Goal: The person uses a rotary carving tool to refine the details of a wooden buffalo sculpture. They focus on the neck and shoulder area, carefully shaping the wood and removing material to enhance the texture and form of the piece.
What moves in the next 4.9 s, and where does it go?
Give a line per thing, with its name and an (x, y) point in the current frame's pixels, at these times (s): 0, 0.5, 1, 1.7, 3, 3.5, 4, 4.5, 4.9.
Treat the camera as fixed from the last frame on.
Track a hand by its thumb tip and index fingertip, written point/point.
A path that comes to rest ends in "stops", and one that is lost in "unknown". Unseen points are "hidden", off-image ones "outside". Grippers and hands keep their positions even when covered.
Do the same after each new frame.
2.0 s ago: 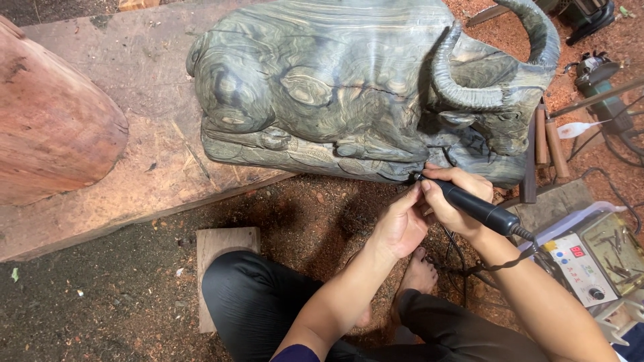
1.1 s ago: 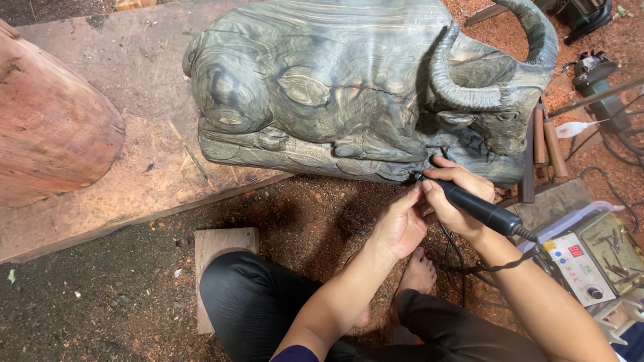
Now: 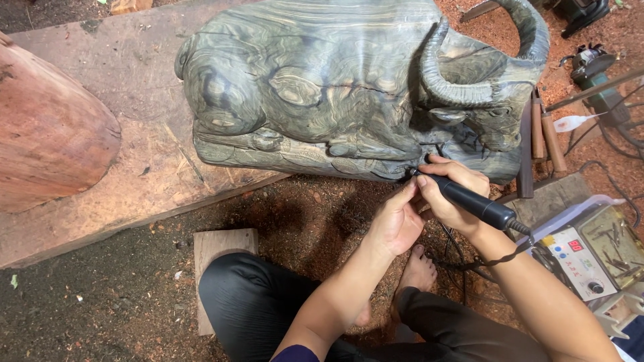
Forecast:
black rotary carving tool: (470, 201) (472, 202) (473, 202) (475, 204) (481, 191) (480, 208) (454, 206) (438, 198) (439, 198)
left hand: (417, 177)/(423, 176) (419, 178)/(426, 177) (418, 179)/(425, 176) (421, 179)/(426, 177) (438, 167)/(457, 167) (440, 180)/(460, 171) (422, 178)/(434, 166) (404, 175)/(422, 166) (406, 173)/(424, 165)
right hand: (420, 176)/(421, 170) (422, 175)/(422, 170) (423, 175)/(423, 170) (425, 175)/(427, 170) (461, 186)/(456, 166) (470, 214)/(469, 181) (454, 218)/(454, 195) (443, 206)/(441, 188) (445, 205)/(442, 186)

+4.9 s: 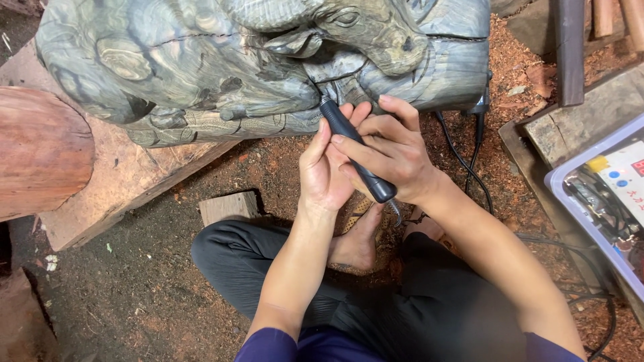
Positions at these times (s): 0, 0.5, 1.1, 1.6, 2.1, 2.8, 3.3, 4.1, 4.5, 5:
black rotary carving tool: (356, 149) (360, 150) (366, 149) (356, 149) (355, 151) (359, 153) (390, 137) (372, 126) (376, 125) (379, 122)
left hand: (324, 122)/(350, 105) (329, 119)/(354, 104) (335, 117)/(363, 101) (329, 115)/(357, 97) (330, 116)/(357, 98) (334, 117)/(359, 99) (349, 114)/(369, 96) (324, 107)/(357, 98) (330, 105)/(365, 98) (334, 101)/(364, 94)
right hand: (343, 162)/(333, 139) (345, 162)/(336, 136) (343, 167)/(335, 139) (329, 170)/(324, 145) (333, 172)/(324, 145) (331, 176)/(324, 150) (365, 151)/(353, 119) (343, 134)/(337, 111) (348, 131)/(341, 110) (351, 126)/(346, 106)

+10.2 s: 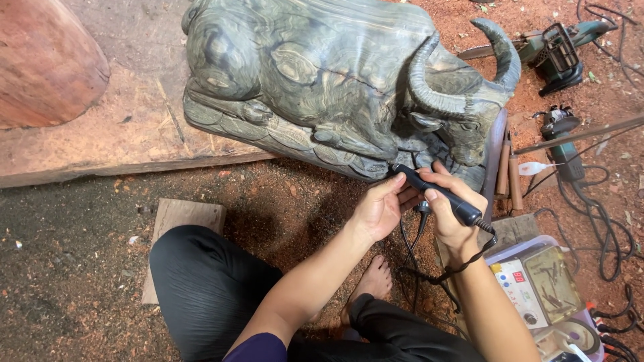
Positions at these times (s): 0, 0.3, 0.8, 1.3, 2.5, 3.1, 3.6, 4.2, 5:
black rotary carving tool: (439, 193) (443, 194) (438, 194) (439, 194) (438, 194) (441, 197) (441, 198) (441, 198) (421, 241)
left hand: (404, 173)/(415, 169) (407, 173)/(417, 168) (405, 172)/(413, 169) (406, 171)/(411, 170) (405, 172)/(413, 170) (406, 174)/(413, 172) (406, 176)/(416, 173) (406, 173)/(417, 172) (395, 207)/(418, 203)
right hand: (426, 188)/(422, 174) (430, 188)/(424, 174) (428, 189)/(425, 175) (429, 189)/(425, 175) (427, 189)/(424, 174) (430, 191)/(426, 177) (430, 192)/(427, 181) (426, 189)/(426, 178) (407, 251)/(413, 221)

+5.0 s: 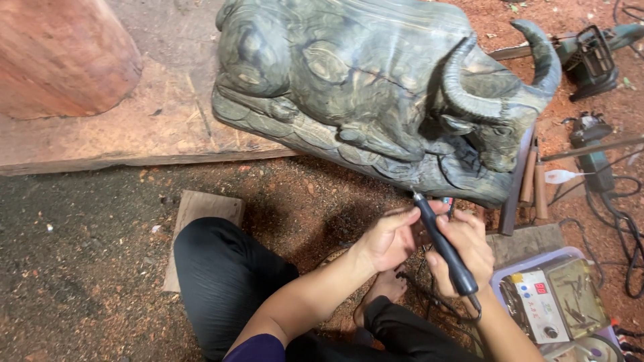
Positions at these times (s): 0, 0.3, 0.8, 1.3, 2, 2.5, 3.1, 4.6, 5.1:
black rotary carving tool: (445, 246) (420, 264) (402, 257) (431, 213) (426, 207) (461, 212) (451, 212) (484, 287) (464, 270)
left hand: (418, 210)/(442, 207) (402, 228)/(420, 227) (379, 221)/(403, 214) (396, 182)/(404, 185) (396, 180)/(399, 182) (420, 184)/(431, 186) (419, 179)/(430, 177) (379, 292)/(379, 289) (373, 292)/(371, 292)
right hand: (430, 255)/(438, 225) (397, 269)/(405, 241) (378, 255)/(379, 229) (403, 194)/(403, 180) (399, 189)/(399, 178) (432, 188)/(432, 184) (421, 186)/(422, 181) (456, 255)/(463, 238) (441, 247)/(447, 233)

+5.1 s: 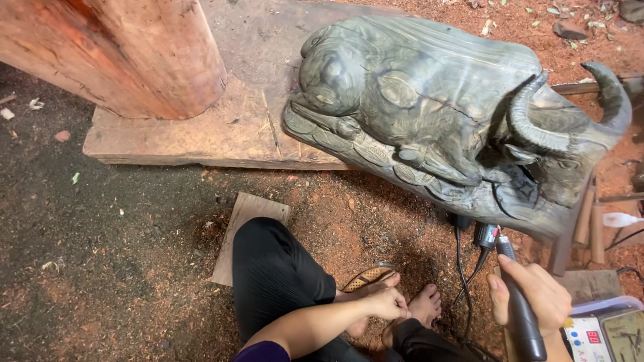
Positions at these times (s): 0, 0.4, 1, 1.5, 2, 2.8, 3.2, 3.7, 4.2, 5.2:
black rotary carving tool: (519, 302) (523, 302) (528, 305) (532, 307) (536, 310) (523, 308) (543, 302) (573, 285) (558, 281) (497, 255)
left hand: (409, 316)/(407, 316) (404, 324)/(391, 319) (399, 319)/(393, 319) (409, 317)/(410, 318) (401, 324)/(387, 319) (493, 262)/(516, 261) (521, 248)/(537, 249) (533, 237)/(549, 241) (523, 234)/(538, 238) (483, 218)/(505, 226)
right hand: (495, 275)/(502, 262) (500, 276)/(505, 263) (504, 278)/(512, 265) (508, 280)/(514, 267) (510, 281)/(518, 267) (497, 283)/(510, 266) (515, 288)/(534, 251) (561, 270)/(560, 242) (539, 265)/(541, 243) (485, 237)/(491, 220)

